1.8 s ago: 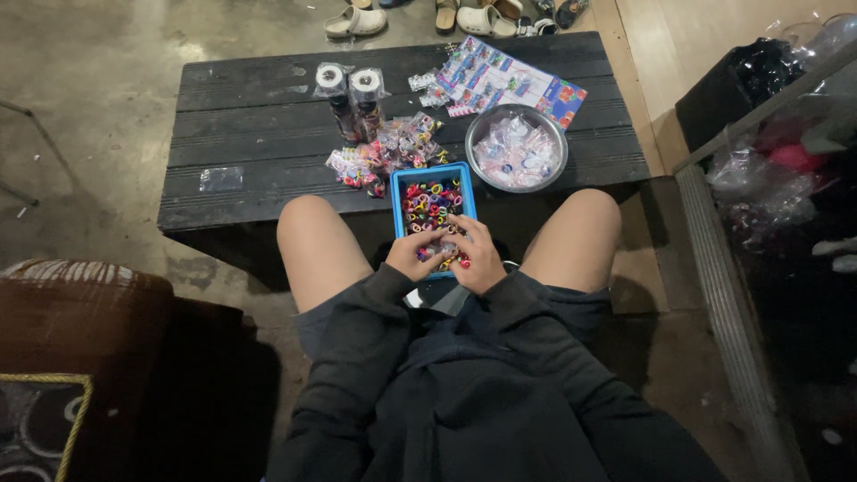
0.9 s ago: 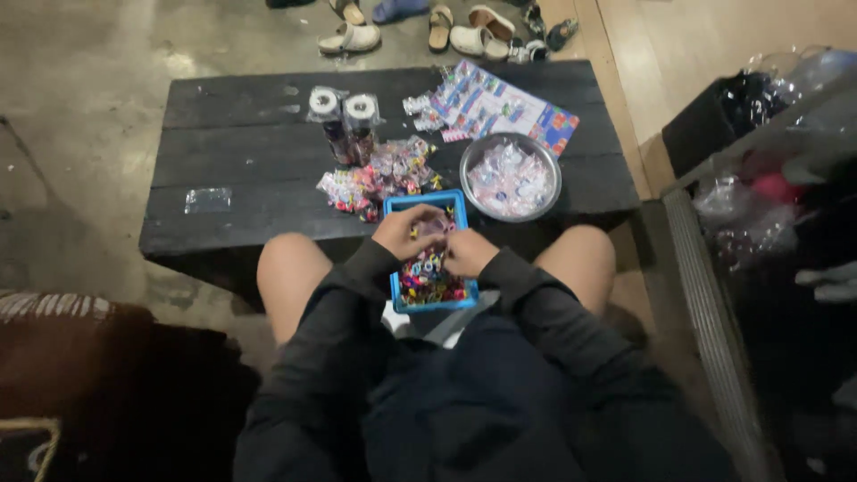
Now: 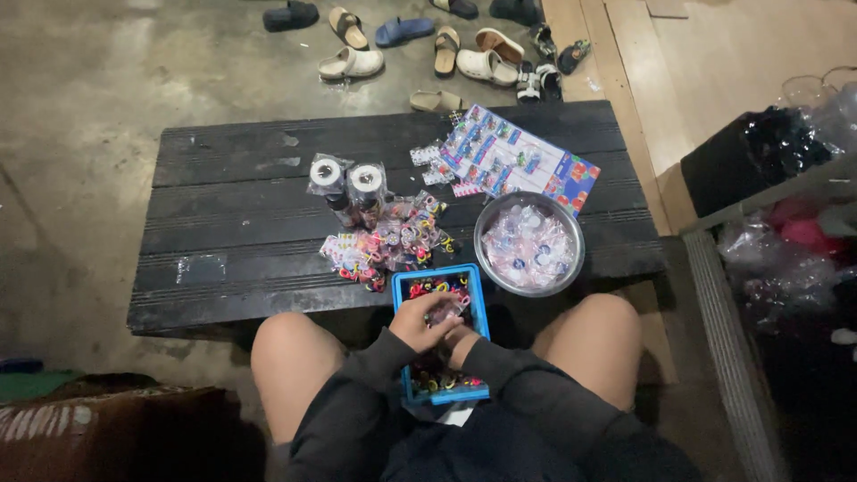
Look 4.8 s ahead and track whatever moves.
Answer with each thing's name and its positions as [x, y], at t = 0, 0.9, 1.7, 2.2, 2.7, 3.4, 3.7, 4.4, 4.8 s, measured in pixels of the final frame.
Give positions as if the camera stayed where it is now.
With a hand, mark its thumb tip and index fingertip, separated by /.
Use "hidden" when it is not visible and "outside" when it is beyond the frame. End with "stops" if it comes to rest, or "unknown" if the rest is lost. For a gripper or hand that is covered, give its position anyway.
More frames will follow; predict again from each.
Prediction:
small clear plastic bag of hair ties: [443, 312] [440, 304] [444, 308] [441, 309] [434, 297] [442, 300] [441, 299] stops
left hand: [459, 321]/[460, 295] [452, 314]/[449, 288] [458, 313]/[457, 287] [456, 308]/[455, 288] [447, 302]/[441, 280] [456, 308]/[451, 287] [452, 308]/[445, 287] [450, 305]/[445, 283] [449, 300]/[441, 279]
right hand: [444, 352]/[435, 335] [469, 285]/[473, 278] [452, 294]/[456, 293] [444, 305]/[449, 300] [456, 293]/[458, 287] [433, 361]/[432, 355] [435, 353]/[434, 342] [454, 330]/[452, 323] [464, 287]/[455, 282]

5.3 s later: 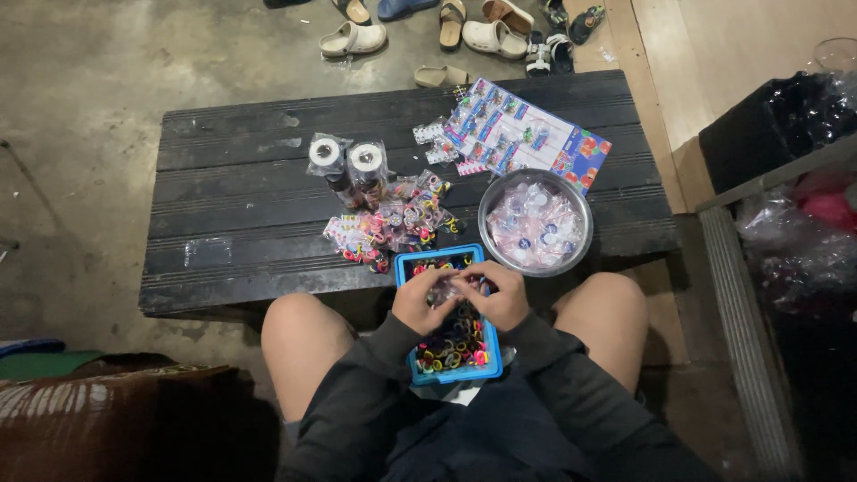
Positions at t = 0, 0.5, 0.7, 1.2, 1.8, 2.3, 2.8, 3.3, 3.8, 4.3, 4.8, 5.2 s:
small clear plastic bag of hair ties: [445, 289] [445, 284] [444, 286] [455, 277] [452, 276] [447, 281] [447, 284] [447, 289] [444, 287] [443, 289] [444, 284] [430, 275]
left hand: [459, 298]/[456, 273] [457, 294]/[454, 269] [459, 296]/[456, 271] [450, 282]/[446, 270] [464, 294]/[454, 262] [447, 279]/[451, 275] [437, 272]/[441, 266] [462, 303]/[456, 266] [459, 297]/[454, 265] [455, 295]/[455, 270] [457, 290]/[452, 272] [440, 275]/[434, 266]
right hand: [453, 279]/[461, 274] [452, 280]/[455, 282] [451, 283]/[456, 287] [463, 275]/[465, 280] [464, 269]/[467, 272] [453, 277]/[457, 274] [454, 282]/[457, 283] [458, 280]/[461, 289] [458, 272]/[460, 287] [452, 280]/[445, 285] [459, 275]/[454, 287] [448, 332]/[460, 326]

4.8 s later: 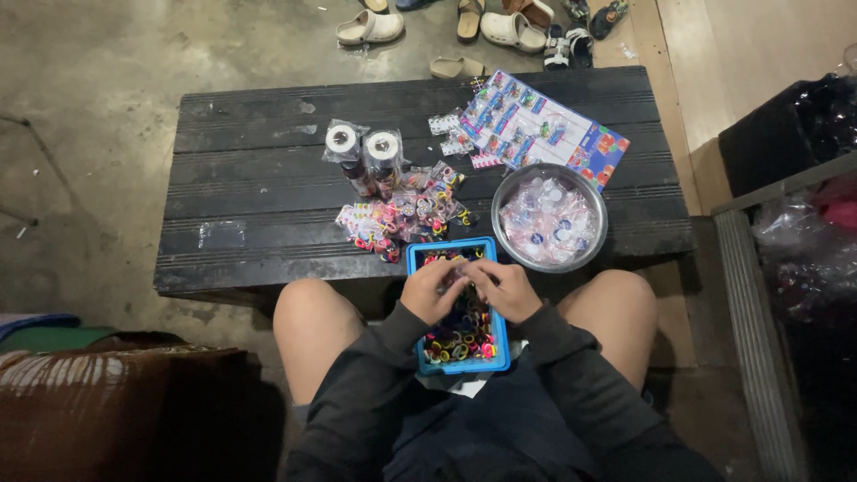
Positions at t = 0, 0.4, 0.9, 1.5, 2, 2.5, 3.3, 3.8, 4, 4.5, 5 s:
small clear plastic bag of hair ties: [457, 274] [442, 265] [444, 273] [444, 275] [458, 279] [455, 276] [453, 278] [458, 267] [459, 269] [458, 267] [458, 282]
left hand: [469, 281]/[464, 264] [452, 266]/[446, 256] [462, 275]/[450, 259] [461, 275]/[449, 258] [472, 291]/[468, 265] [467, 284]/[462, 261] [465, 280]/[466, 260] [461, 276]/[453, 265] [455, 279]/[447, 267] [458, 276]/[449, 248] [433, 271]/[452, 300]
right hand: [472, 266]/[466, 278] [458, 323]/[469, 318] [454, 343]/[444, 329] [474, 295]/[468, 282] [471, 271]/[479, 264] [468, 275]/[470, 262] [454, 282]/[458, 281] [473, 265]/[474, 264] [460, 280]/[472, 268] [472, 265]/[478, 258] [465, 289]/[466, 269]

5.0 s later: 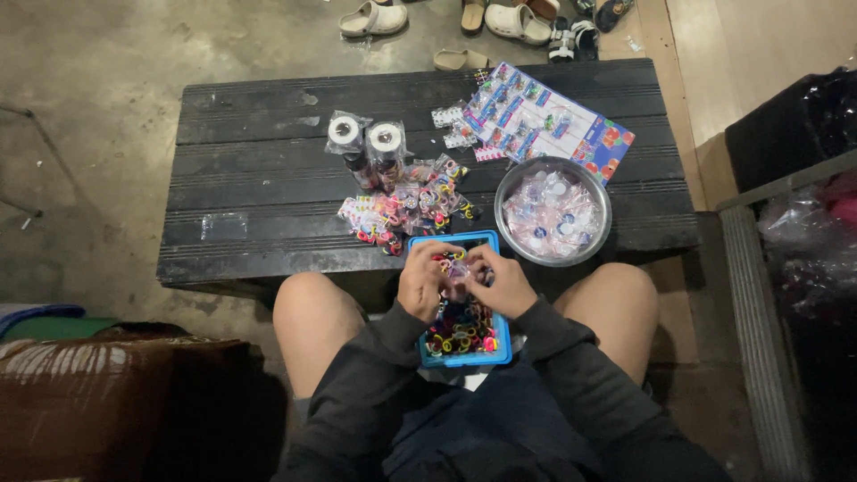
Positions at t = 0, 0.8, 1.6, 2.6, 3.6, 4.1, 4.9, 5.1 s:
small clear plastic bag of hair ties: [458, 273] [484, 247] [490, 253] [464, 267] [462, 259] [474, 256] [473, 265] [474, 271]
left hand: [433, 261]/[452, 291] [533, 356]/[524, 336] [531, 319]/[511, 322] [467, 267]/[465, 260] [466, 266]/[453, 257] [467, 258]/[459, 257] [473, 269]/[459, 269] [477, 276]/[465, 274]
right hand: [465, 280]/[467, 260] [482, 246]/[492, 236] [487, 258]/[493, 233] [474, 262]/[472, 252] [470, 268]/[466, 246] [477, 268]/[476, 243] [466, 290]/[473, 239] [462, 290]/[467, 252]

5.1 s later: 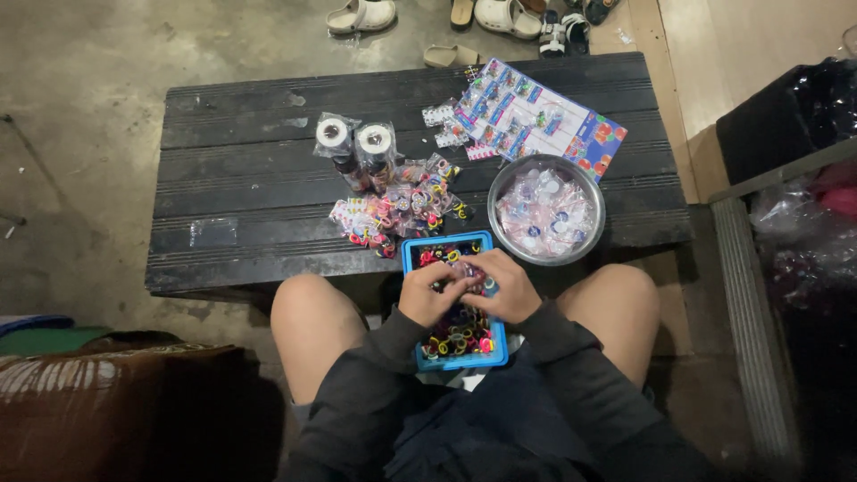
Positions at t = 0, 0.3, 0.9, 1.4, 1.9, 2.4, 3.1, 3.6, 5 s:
small clear plastic bag of hair ties: [469, 276] [471, 275] [497, 257] [489, 265] [488, 270] [476, 287] [475, 337] [468, 331] [480, 348]
left hand: [471, 281]/[459, 279] [471, 277]/[463, 275] [465, 314]/[467, 299] [467, 306]/[470, 302] [459, 299]/[462, 290] [452, 292]/[454, 286] [438, 317]/[439, 309] [451, 312]/[447, 304] [474, 341]/[477, 341]
right hand: [457, 296]/[461, 257] [464, 285]/[463, 260] [476, 263]/[488, 238] [468, 273]/[476, 248] [473, 276]/[475, 251] [464, 296]/[465, 272] [462, 348]/[467, 323] [460, 339]/[465, 317] [472, 350]/[467, 324]

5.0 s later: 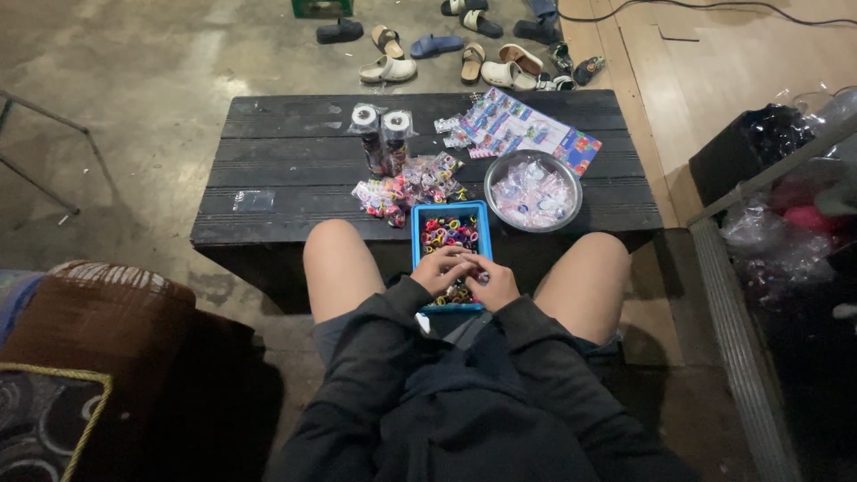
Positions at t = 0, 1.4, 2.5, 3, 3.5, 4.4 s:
small clear plastic bag of hair ties: [473, 274] [494, 259] [475, 261] stops
left hand: [468, 265]/[470, 268] [456, 273]/[459, 263] [453, 285]/[457, 279] [453, 273]/[452, 273] [455, 270]/[452, 266] [459, 267]/[457, 260]
right hand: [466, 279]/[463, 255] [479, 260]/[493, 248] [466, 268]/[474, 250] stops

